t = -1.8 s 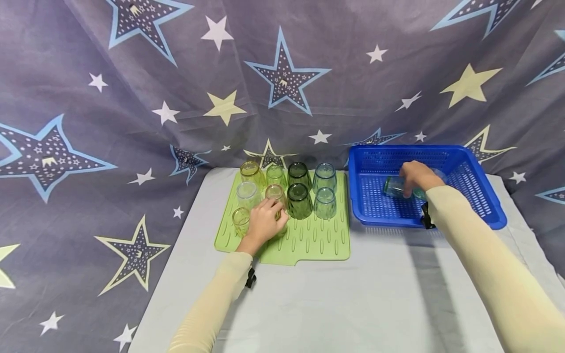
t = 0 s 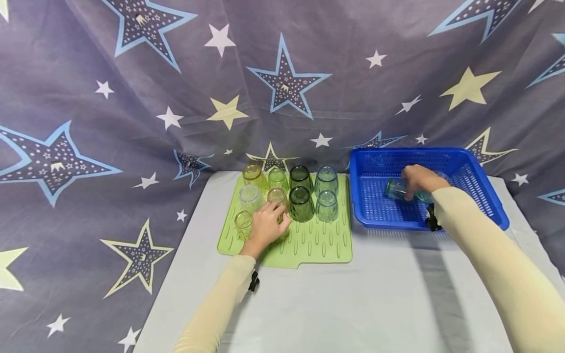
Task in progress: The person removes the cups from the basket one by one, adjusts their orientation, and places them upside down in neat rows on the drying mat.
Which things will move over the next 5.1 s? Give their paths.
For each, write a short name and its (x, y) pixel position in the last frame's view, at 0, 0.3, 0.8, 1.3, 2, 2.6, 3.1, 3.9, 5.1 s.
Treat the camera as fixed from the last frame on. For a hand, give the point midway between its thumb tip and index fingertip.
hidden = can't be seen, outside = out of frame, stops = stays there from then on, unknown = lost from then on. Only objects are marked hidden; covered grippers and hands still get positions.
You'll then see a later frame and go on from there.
green translucent cup: (400, 189) (400, 189) (399, 187) (398, 180) (391, 159) (385, 145) (376, 139) (367, 147) (350, 166)
left hand: (279, 211) (279, 211) (278, 211) (278, 210) (279, 210) (278, 211) (279, 211) (286, 202) (351, 147)
right hand: (397, 188) (398, 188) (397, 187) (394, 180) (387, 160) (382, 146) (375, 142) (367, 151) (349, 168)

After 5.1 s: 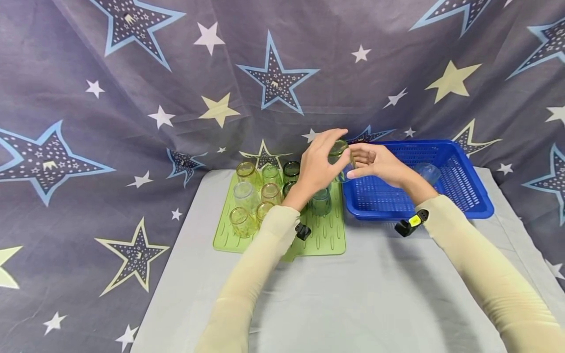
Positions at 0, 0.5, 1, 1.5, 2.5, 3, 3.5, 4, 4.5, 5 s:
green translucent cup: (340, 160) (340, 162) (339, 163) (336, 166) (318, 173) (305, 193) (302, 209) (299, 218) (298, 223) hidden
left hand: (339, 141) (346, 144) (342, 147) (335, 152) (316, 158) (306, 176) (305, 191) (303, 200) (304, 206) (305, 211)
right hand: (339, 162) (338, 171) (333, 171) (330, 169) (342, 159) (373, 159) (398, 168) (406, 173) (412, 178) (417, 178)

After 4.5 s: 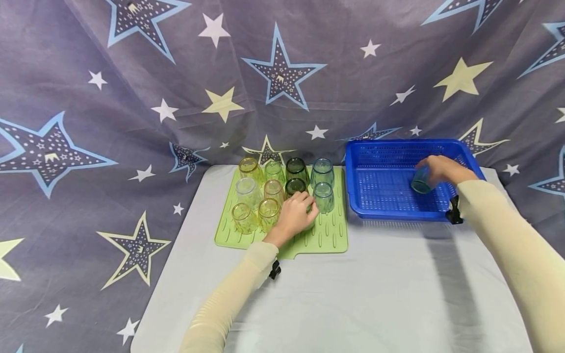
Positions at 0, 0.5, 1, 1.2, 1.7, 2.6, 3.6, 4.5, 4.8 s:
green translucent cup: (425, 178) (424, 179) (423, 182) (421, 184) (420, 185) (419, 189) (412, 181) (401, 160) (394, 157)
right hand: (417, 177) (422, 177) (419, 180) (418, 183) (414, 184) (409, 186) (405, 178) (393, 155) (389, 153)

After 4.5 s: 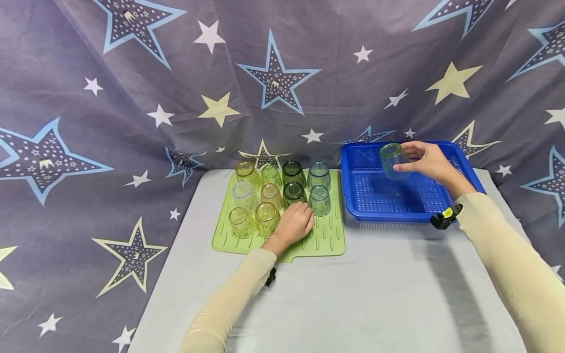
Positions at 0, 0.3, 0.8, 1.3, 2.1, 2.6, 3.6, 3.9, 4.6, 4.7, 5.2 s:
green translucent cup: (395, 162) (388, 159) (376, 157) (370, 158) (363, 160) (355, 162) (351, 164) (351, 164) stops
left hand: (304, 214) (304, 215) (304, 214) (304, 214) (313, 205) (326, 165) (350, 145) (350, 148) (343, 149) (341, 151) (339, 154)
right hand: (388, 158) (383, 155) (374, 154) (368, 155) (360, 156) (353, 158) (340, 164) stops

